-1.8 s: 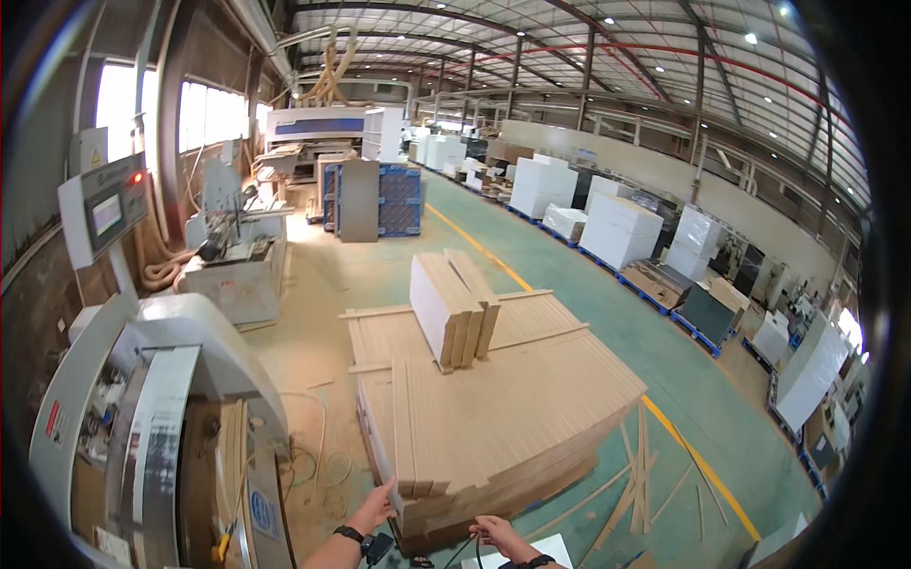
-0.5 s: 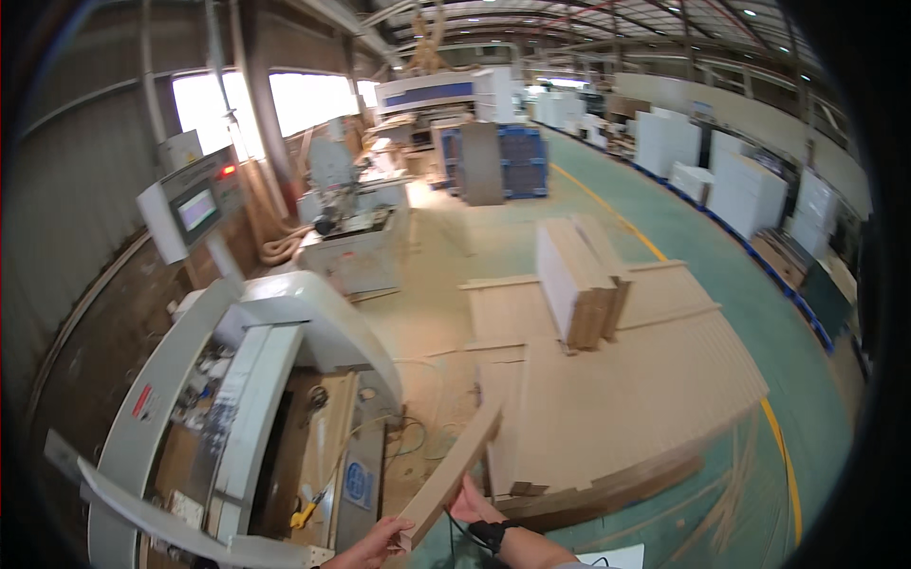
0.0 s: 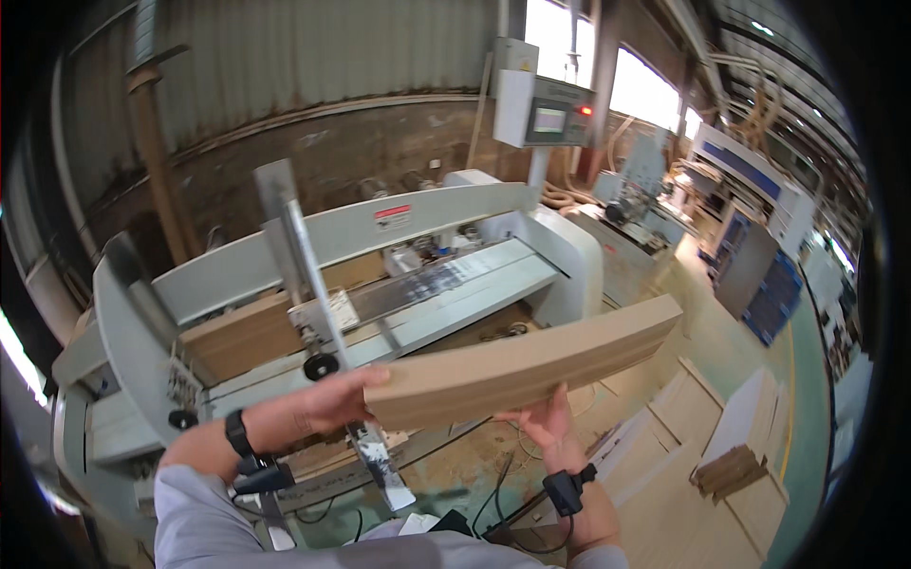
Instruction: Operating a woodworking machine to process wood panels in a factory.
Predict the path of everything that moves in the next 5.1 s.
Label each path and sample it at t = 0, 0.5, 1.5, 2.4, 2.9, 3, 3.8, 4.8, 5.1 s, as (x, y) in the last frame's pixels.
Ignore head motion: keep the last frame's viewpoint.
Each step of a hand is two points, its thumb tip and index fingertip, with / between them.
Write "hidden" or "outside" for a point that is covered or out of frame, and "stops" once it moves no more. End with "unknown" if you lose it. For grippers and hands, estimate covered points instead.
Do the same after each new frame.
bundle of brown wood strips: (524, 368) (343, 211) (232, 250) (232, 299) stops
bundle of brown wood strips: (638, 488) (638, 488) (638, 488) (638, 488) (638, 488) (638, 488) (638, 488) (634, 506) (615, 496)
left hand: (386, 372)/(405, 376) (224, 229)/(227, 194) (174, 251)/(173, 244) (334, 541)/(351, 539) (369, 546)/(392, 551) (380, 545)/(404, 547) (534, 483)/(536, 485) (566, 522)/(560, 528) (554, 523)/(552, 532)
right hand: (566, 387)/(523, 368) (333, 228)/(310, 229) (208, 264)/(205, 274) (415, 493)/(420, 500) outside outside (632, 538)/(640, 534) (576, 533)/(565, 533) (576, 530)/(580, 533)

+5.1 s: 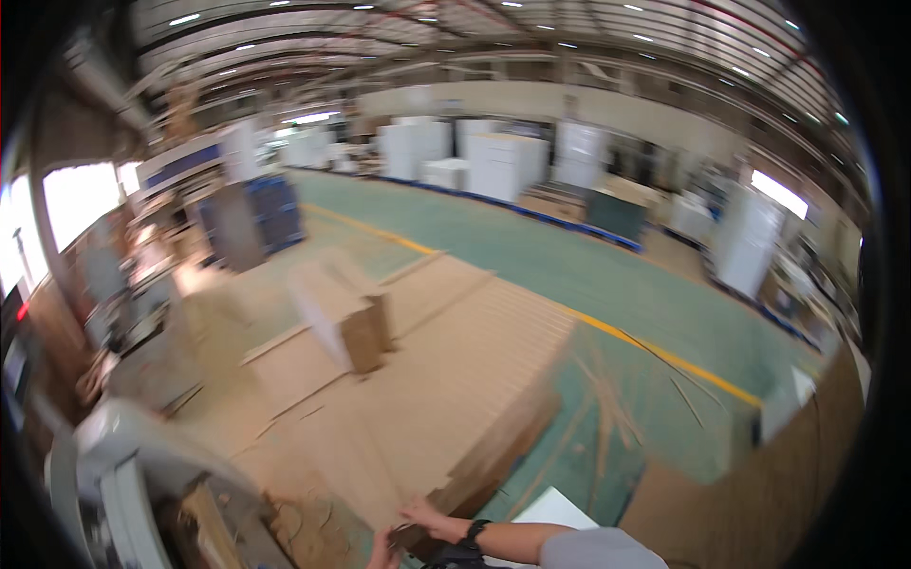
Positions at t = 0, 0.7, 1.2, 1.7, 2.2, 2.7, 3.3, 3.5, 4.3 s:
bundle of brown wood strips: (363, 469) (339, 519) outside hidden hidden hidden hidden hidden hidden
left hand: (386, 530)/(399, 528) (322, 555)/(336, 559) unknown
right hand: (395, 512)/(401, 502) (366, 496)/(353, 511) (233, 546)/(227, 553) unknown

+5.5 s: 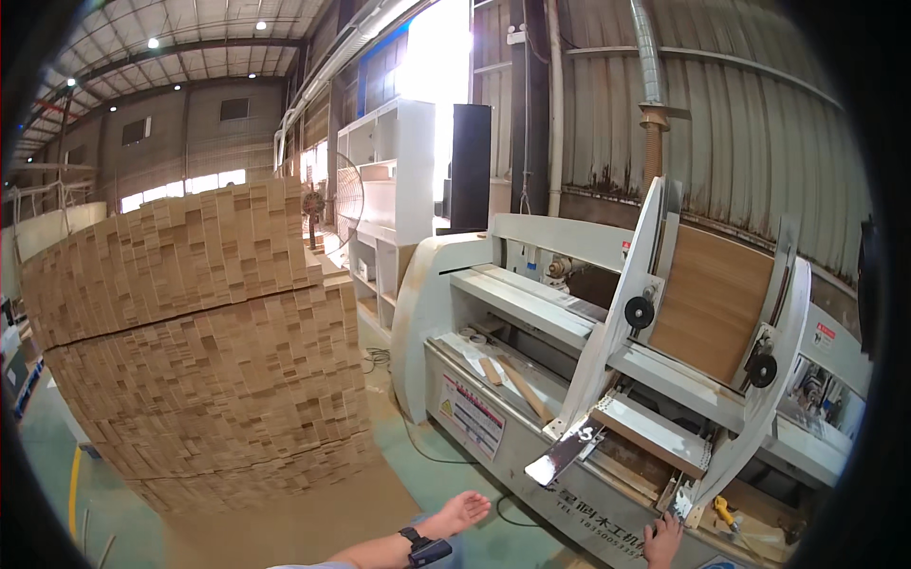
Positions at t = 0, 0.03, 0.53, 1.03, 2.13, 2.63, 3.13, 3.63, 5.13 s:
left hand: (476, 495)/(481, 501) (476, 494)/(481, 500) (490, 511)/(493, 516) (489, 513)/(494, 518) (485, 513)/(488, 518) (485, 514)/(488, 519) (487, 513)/(491, 519) (496, 517)/(500, 523) (497, 520)/(502, 525)

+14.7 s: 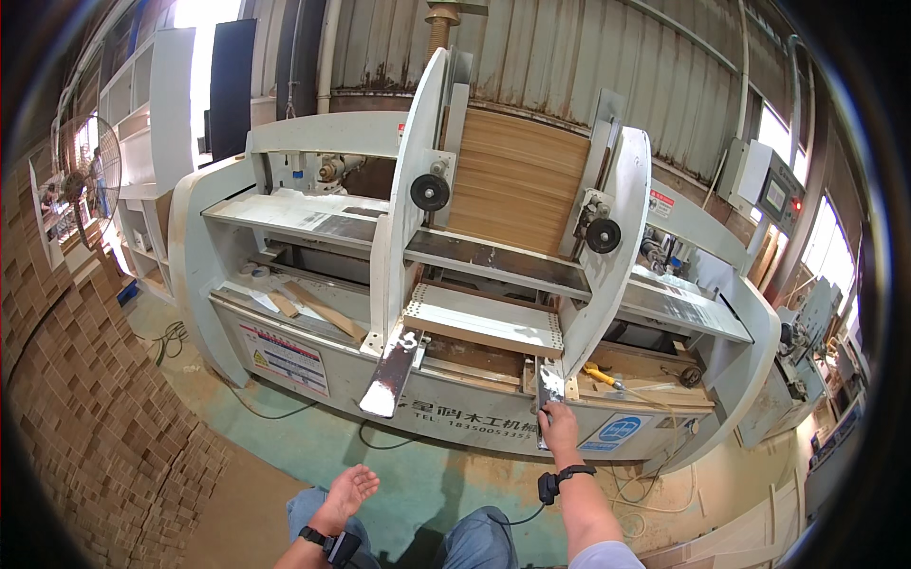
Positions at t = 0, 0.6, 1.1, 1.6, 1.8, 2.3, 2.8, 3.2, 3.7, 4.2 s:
bundle of white strips with drilled ends: (484, 321) (484, 321) (484, 321) (484, 321) (484, 321) (484, 321) (484, 321) (484, 321) (492, 333) (485, 345)
left hand: (358, 467)/(365, 472) (359, 468)/(366, 472) (359, 468)/(365, 473) (358, 467)/(366, 472) (356, 468)/(362, 472) (321, 471)/(330, 474) (396, 312)/(406, 317) (400, 296)/(401, 305) (433, 318)/(419, 304) (472, 369)/(476, 329)

